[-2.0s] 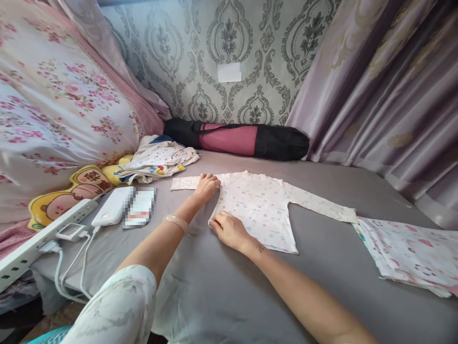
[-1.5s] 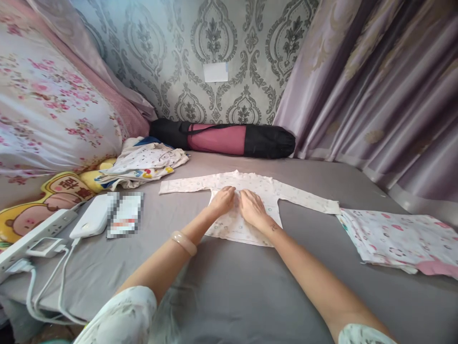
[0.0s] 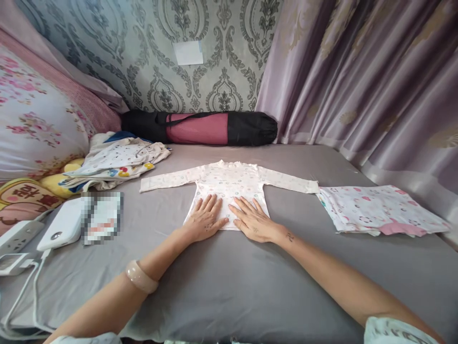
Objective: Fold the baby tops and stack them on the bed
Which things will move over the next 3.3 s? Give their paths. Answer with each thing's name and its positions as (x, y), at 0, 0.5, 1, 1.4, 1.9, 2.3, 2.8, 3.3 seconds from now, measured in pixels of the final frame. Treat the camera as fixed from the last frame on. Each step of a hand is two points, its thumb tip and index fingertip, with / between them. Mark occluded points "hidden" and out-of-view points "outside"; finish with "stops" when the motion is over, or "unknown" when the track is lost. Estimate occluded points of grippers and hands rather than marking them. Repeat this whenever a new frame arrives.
left hand: (227, 218)/(222, 202) (227, 189)/(223, 182) (228, 171)/(225, 165) (229, 172)/(225, 164) (229, 174)/(226, 166) (232, 177)/(231, 170) (232, 177)/(231, 170) (235, 174)/(234, 171)
right hand: (235, 219)/(228, 207) (243, 185)/(245, 178) (233, 172)/(238, 164) (236, 170)/(240, 162) (242, 170)/(246, 163) (250, 176)/(255, 169) (303, 177)/(301, 175) (307, 179)/(308, 178)

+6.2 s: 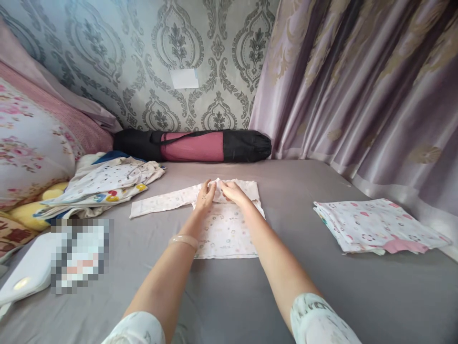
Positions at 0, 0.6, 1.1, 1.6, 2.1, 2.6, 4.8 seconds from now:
left hand: (215, 184)/(212, 181) (213, 191)/(216, 179) (214, 191)/(215, 180) (226, 196)/(224, 188) (229, 195)/(219, 186) (226, 196)/(219, 187) (139, 174)/(139, 178)
right hand: (221, 183)/(220, 192) (225, 198)/(225, 189) (228, 193)/(229, 185) (238, 192)/(243, 185) (245, 191)/(252, 184) (244, 190)/(249, 183) (191, 199)/(198, 189)

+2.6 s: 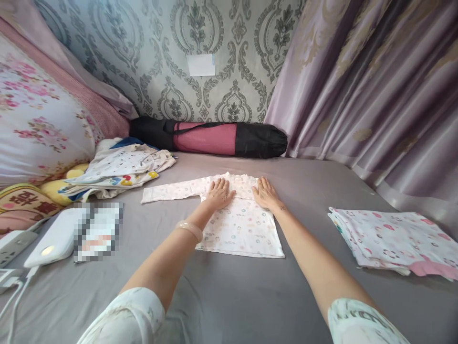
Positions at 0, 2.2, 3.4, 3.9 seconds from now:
left hand: (234, 191)/(227, 181) (151, 162)/(151, 165) (234, 161)/(233, 165) (201, 179)/(205, 170)
right hand: (254, 187)/(259, 180) (199, 191)/(207, 181) (252, 179)/(238, 180) (247, 179)/(243, 177)

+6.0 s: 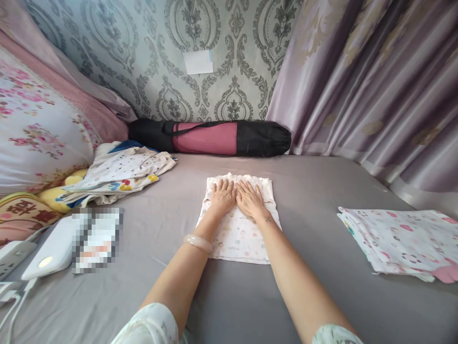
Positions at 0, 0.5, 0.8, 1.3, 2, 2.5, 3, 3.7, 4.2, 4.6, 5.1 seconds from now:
left hand: (235, 190)/(233, 182) (236, 191)/(232, 183) (232, 188)/(227, 180) (227, 185)/(220, 178) (230, 187)/(223, 180) (230, 188)/(222, 181) (224, 186)/(219, 180) (222, 188)/(222, 179) (230, 188)/(226, 182) (222, 194)/(219, 185) (209, 217)/(208, 200)
right hand: (239, 194)/(236, 184) (241, 192)/(240, 183) (244, 190)/(245, 180) (251, 187)/(257, 178) (247, 184)/(249, 176) (243, 183)/(246, 175) (234, 183)/(235, 174) (238, 180)/(240, 170) (247, 184)/(249, 177) (258, 192)/(260, 183) (284, 210)/(281, 203)

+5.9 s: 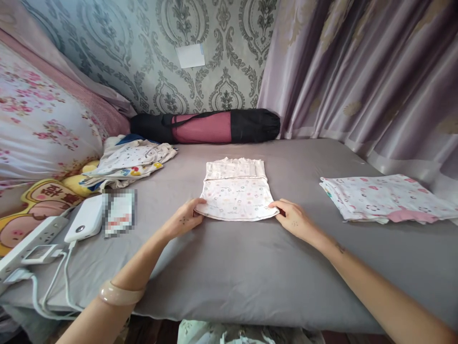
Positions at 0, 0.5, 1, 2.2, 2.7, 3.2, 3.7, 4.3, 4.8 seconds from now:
white patterned long-sleeve baby top: (236, 191) (235, 178) (236, 173) stops
left hand: (202, 216)/(206, 203) (202, 184)/(206, 181) (208, 167)/(210, 168) (215, 162)/(211, 161) (233, 168)/(230, 160) (232, 166)/(229, 162) (229, 165)/(226, 161) (228, 165)/(226, 159) (223, 167)/(218, 162)
right hand: (279, 213)/(268, 209) (270, 181)/(270, 184) (263, 167)/(264, 167) (261, 157)/(264, 160) (237, 168)/(235, 160) (236, 168)/(234, 161) (233, 168)/(231, 161) (240, 166)/(242, 158) (244, 167)/(250, 160)

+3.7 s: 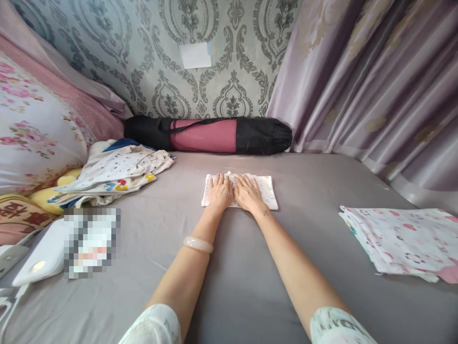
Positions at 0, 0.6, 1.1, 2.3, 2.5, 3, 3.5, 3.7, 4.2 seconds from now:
left hand: (232, 183)/(229, 176) (231, 183)/(229, 175) (225, 184)/(220, 177) (219, 183)/(218, 179) (217, 183)/(218, 179) (207, 180)/(211, 175) (204, 180)/(209, 176) (203, 180)/(208, 175) (200, 182)/(205, 176)
right hand: (236, 187)/(235, 177) (245, 184)/(247, 175) (250, 185)/(256, 177) (253, 185)/(254, 177) (253, 185)/(255, 177) (242, 187)/(242, 178) (226, 187)/(227, 177) (226, 186)/(227, 177) (219, 183)/(223, 175)

